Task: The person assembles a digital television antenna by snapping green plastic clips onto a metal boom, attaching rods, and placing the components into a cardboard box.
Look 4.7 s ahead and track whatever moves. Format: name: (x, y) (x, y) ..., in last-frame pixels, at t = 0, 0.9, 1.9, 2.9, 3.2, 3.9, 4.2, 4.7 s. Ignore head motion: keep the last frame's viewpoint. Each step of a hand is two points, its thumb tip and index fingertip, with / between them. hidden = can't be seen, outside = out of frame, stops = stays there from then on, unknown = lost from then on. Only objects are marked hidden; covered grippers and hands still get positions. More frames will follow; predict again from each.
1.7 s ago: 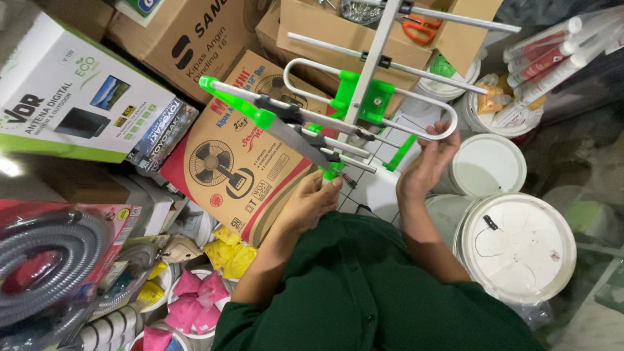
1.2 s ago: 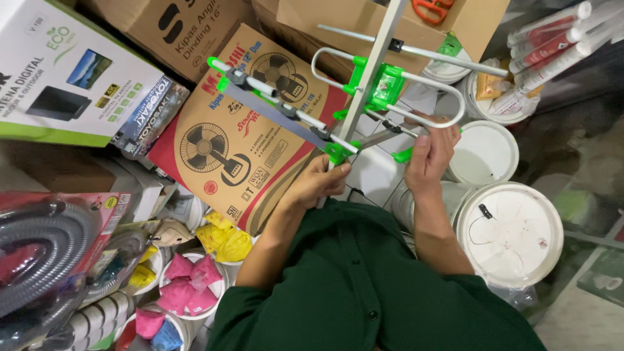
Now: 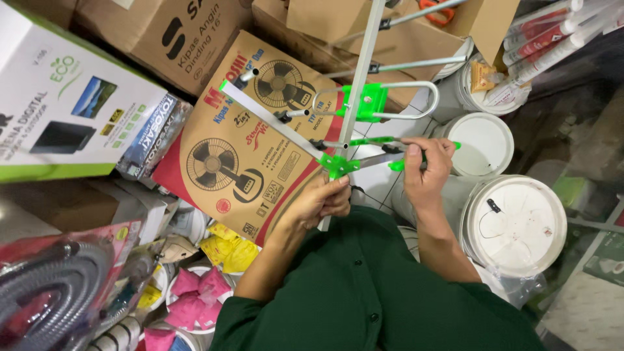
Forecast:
metal TV antenna with green fittings: (360, 100) (375, 103) (372, 90) (332, 56) (312, 53) (303, 69) (314, 78) (314, 78)
left hand: (343, 176)/(329, 195) (365, 168)/(352, 172) (370, 150)/(359, 103) (322, 125)/(312, 71) (292, 118)/(293, 60) (286, 127)/(284, 78) (246, 128)/(237, 86) (355, 207)/(362, 180)
right hand: (411, 145)/(406, 143) (441, 94)/(434, 77) (397, 125)/(393, 107) (334, 121)/(329, 97) (319, 111)/(309, 90) (312, 119)/(314, 94) (338, 114)/(339, 88) (363, 138)/(358, 121)

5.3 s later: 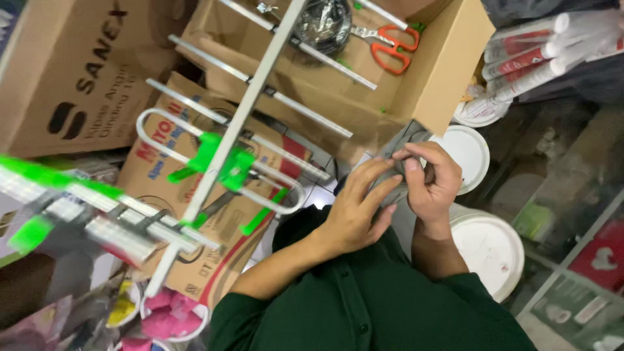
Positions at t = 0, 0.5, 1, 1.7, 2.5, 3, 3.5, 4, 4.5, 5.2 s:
left hand: (393, 205)/(398, 178) (400, 153)/(403, 136) (403, 152)/(408, 132) (420, 245)/(434, 238) (478, 250)/(496, 243) (480, 229)/(494, 219) (481, 202)/(492, 191) (479, 188)/(487, 178) (486, 184)/(493, 175) (504, 192)/(511, 184)
right hand: (412, 158)/(411, 147) (421, 126)/(421, 112) (424, 131)/(423, 116) (510, 228)/(521, 214) (524, 234)/(524, 226) (515, 208)/(514, 199) (499, 192)/(499, 184) (499, 173)/(498, 164) (515, 166)/(516, 158) (533, 170)/(534, 162)

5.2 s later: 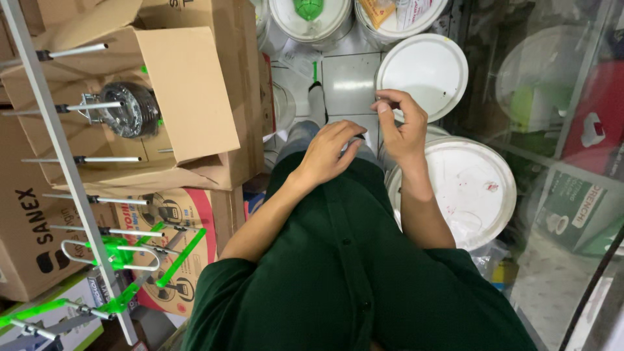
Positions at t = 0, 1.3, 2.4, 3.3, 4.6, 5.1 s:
long green plastic clip strip: (315, 72) (315, 72) (315, 72) (343, 104) (364, 144) (356, 204)
left hand: (360, 145)/(363, 132) (363, 164)/(364, 154) (356, 124)/(353, 123) (354, 127)/(353, 126) (376, 136)/(374, 131) (368, 182)/(358, 163)
right hand: (384, 103)/(380, 93) (372, 151)/(372, 142) (361, 128)/(364, 124) (351, 132)/(356, 134) (372, 135)/(376, 132) (369, 168)/(388, 141)

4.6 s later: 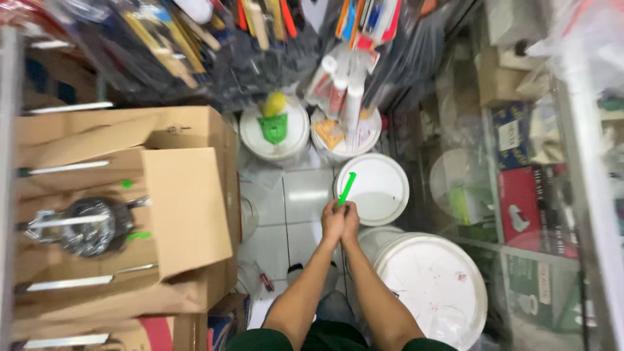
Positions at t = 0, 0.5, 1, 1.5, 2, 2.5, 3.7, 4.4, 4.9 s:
long green plastic clip strip: (346, 190) (363, 190) outside outside outside outside outside outside outside
left hand: (342, 203)/(339, 197) (350, 244)/(337, 217) outside outside outside outside outside outside outside
right hand: (339, 201)/(342, 197) (348, 227)/(371, 193) outside outside outside outside outside outside outside

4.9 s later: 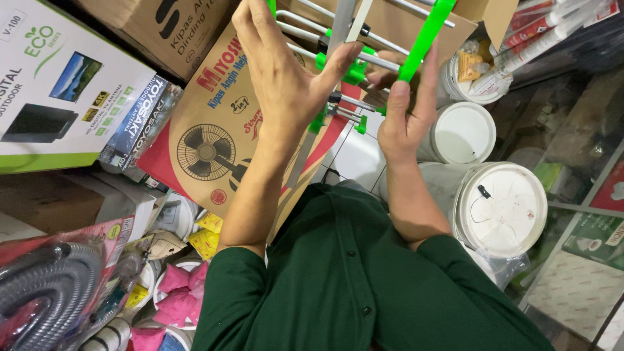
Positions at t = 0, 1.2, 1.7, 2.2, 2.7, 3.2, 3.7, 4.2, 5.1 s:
metal TV antenna with green fittings: (343, 63) (349, 64) (349, 62) (351, 59) (348, 58) (347, 59) (347, 57) (349, 56) (365, 56)
long green plastic clip strip: (419, 51) (424, 62) (424, 61) (431, 59) (426, 55) (434, 43) (434, 41) (443, 36) (466, 51)
left hand: (356, 45)/outside (363, 48)/outside (367, 47)/outside (364, 65)/outside (358, 62)/(265, 3) (360, 57)/outside (363, 53)/outside (266, 1)/(316, 7) (256, 27)/outside
right hand: (400, 84)/(431, 47) (403, 109)/(390, 97) (398, 108)/(380, 97) (410, 99)/(360, 96) (432, 94)/(453, 34) (394, 67)/(451, 22) (394, 61)/(452, 18) (428, 48)/outside (499, 97)/outside

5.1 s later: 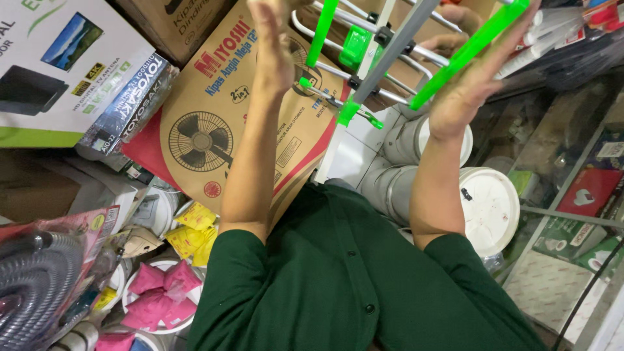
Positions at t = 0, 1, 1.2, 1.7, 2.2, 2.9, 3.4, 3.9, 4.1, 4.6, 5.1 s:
metal TV antenna with green fittings: (367, 52) (352, 51) (350, 50) (349, 54) (349, 53) (370, 35) stops
long green plastic clip strip: (468, 53) (435, 63) stops
left hand: (256, 11)/outside (288, 81)/(305, 72) (274, 79)/(295, 64) (277, 78)/(299, 70) (276, 78)/(295, 68) (278, 145)/(280, 151) (414, 133)/(423, 116) (486, 51)/(496, 28) (467, 37)/(472, 14) (462, 47)/(453, 16) (466, 44)/(456, 7)
right hand: (499, 100)/(536, 6) (379, 122)/(359, 97) (380, 121)/(358, 96) (379, 114)/(363, 93) (379, 114)/(362, 93) (444, 119)/(431, 103) (472, 67)/(464, 56) (503, 3)/outside outside (438, 12)/(432, 2) (427, 31)/(411, 2)

